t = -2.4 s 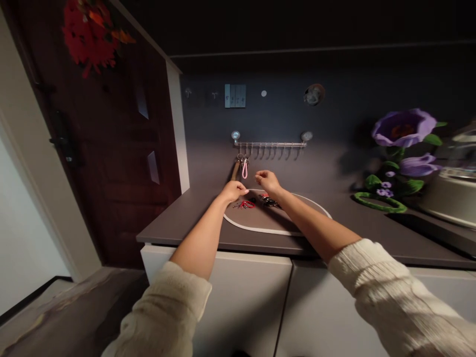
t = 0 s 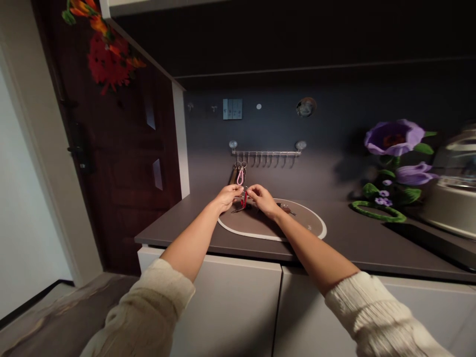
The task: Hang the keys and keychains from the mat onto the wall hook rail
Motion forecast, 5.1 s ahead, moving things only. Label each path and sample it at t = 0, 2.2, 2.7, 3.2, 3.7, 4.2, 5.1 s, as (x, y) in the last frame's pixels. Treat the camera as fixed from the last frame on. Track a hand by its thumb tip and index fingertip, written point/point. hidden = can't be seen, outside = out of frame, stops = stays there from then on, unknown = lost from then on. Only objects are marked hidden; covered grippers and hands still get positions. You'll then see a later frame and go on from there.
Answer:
keychain with red strap: (245, 199) (246, 175) stops
left hand: (246, 188)/(244, 190) (239, 192)/(239, 195) (239, 192)/(240, 196) (243, 197)/(244, 199) (247, 205)/(252, 205) (247, 205)/(249, 208) (246, 197)/(248, 199)
right hand: (247, 191)/(248, 192) (252, 164)/(249, 164) (250, 166)/(249, 169) unknown

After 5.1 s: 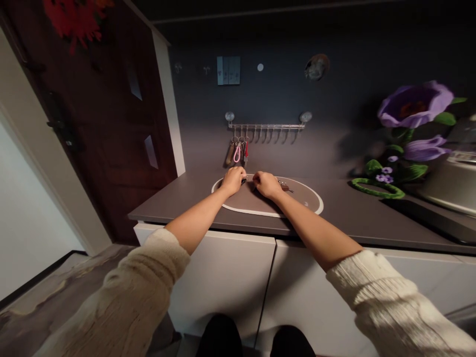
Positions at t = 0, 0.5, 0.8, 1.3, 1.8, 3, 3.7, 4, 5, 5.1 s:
black-headed key set: (249, 179) (247, 178) (247, 176) (251, 176) (257, 172) (254, 145) stops
left hand: (244, 174)/(246, 177) (244, 169)/(246, 171) (245, 168)/(247, 171) (247, 171)/(248, 171) (247, 174)/(248, 175) (247, 176)/(249, 179) (246, 176)/(248, 179) (247, 176)/(249, 179) (251, 182)/(249, 185) (253, 181)/(250, 185)
right hand: (256, 180)/(253, 180) (250, 175)/(249, 176) (250, 173)/(250, 176) (253, 171)/(253, 173) (259, 164)/(259, 166) (259, 135)/(258, 136) unknown

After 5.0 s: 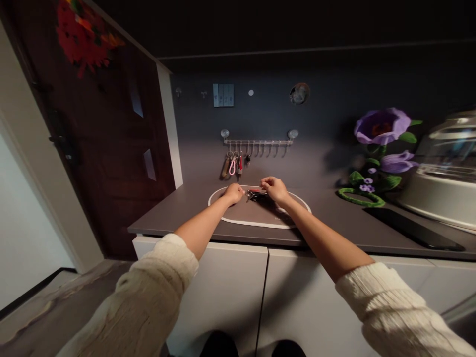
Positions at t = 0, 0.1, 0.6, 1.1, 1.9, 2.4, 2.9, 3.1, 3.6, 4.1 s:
left hand: (245, 194)/(244, 196) (247, 192)/(244, 197) (251, 194)/(247, 198) (248, 195)/(246, 196) (242, 189)/(243, 191) (244, 185)/(245, 185) stops
right hand: (262, 184)/(260, 183) (264, 186)/(261, 185) (264, 191)/(259, 189) (264, 191)/(259, 189) (263, 191)/(258, 190) (260, 192)/(257, 190) (259, 191)/(256, 191) (257, 190)/(255, 192) (257, 191)/(257, 192) (257, 188)/(260, 199)

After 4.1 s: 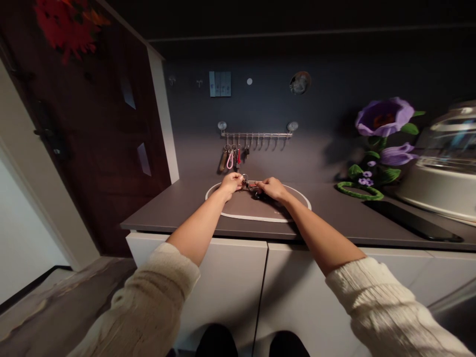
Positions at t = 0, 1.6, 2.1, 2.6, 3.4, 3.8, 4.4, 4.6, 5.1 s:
bulky black key bunch: (257, 193) (261, 196) (264, 199) stops
left hand: (243, 178)/(243, 177) (242, 176)/(242, 178) (240, 175)/(241, 176) (246, 175)/(248, 176) (252, 176)/(252, 177) (254, 175)/(253, 178) (251, 171)/(249, 175) stops
right hand: (256, 182)/(259, 193) (257, 190)/(255, 192) (261, 183)/(259, 184) (259, 172)/(261, 173) (258, 169)/(262, 170) (258, 168)/(262, 170) (257, 174)/(256, 174) (253, 174)/(254, 176) (253, 176)/(256, 177)

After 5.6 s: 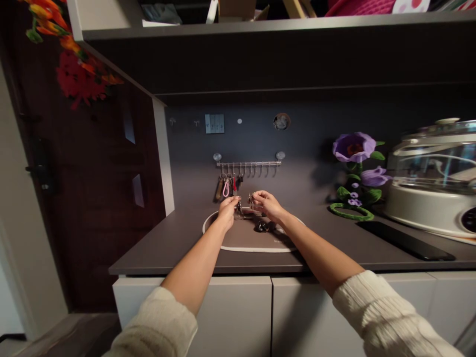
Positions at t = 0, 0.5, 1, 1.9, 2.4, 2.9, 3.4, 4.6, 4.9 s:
silver key bunch: (251, 201) (248, 182) (245, 178) (246, 184) stops
small black key on ring: hidden (264, 214) (264, 214) (264, 214) (264, 214) (264, 214) (264, 214) (261, 207) (259, 205)
left hand: (240, 196)/(240, 197) (243, 198)/(241, 202) (245, 198)/(243, 203) (246, 200)/(243, 204) (249, 202)/(244, 205) (250, 203)/(246, 205) (247, 202)/(245, 205) stops
right hand: (252, 194)/(255, 196) (250, 175)/(251, 177) (247, 170)/(247, 171) (248, 181)/(248, 178) (254, 190)/(257, 187) (267, 210)/(265, 209) (269, 213)/(265, 212) (260, 203)/(260, 202) (260, 199)/(258, 196)

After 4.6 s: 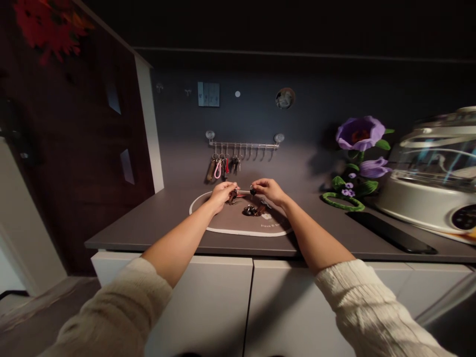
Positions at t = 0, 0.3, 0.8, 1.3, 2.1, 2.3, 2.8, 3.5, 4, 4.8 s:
small black key on ring: (252, 190) (251, 189) (251, 178) (249, 171) (247, 160) stops
right hand: (253, 187)/(252, 186) (252, 182)/(251, 180) (251, 172)/(252, 170) unknown

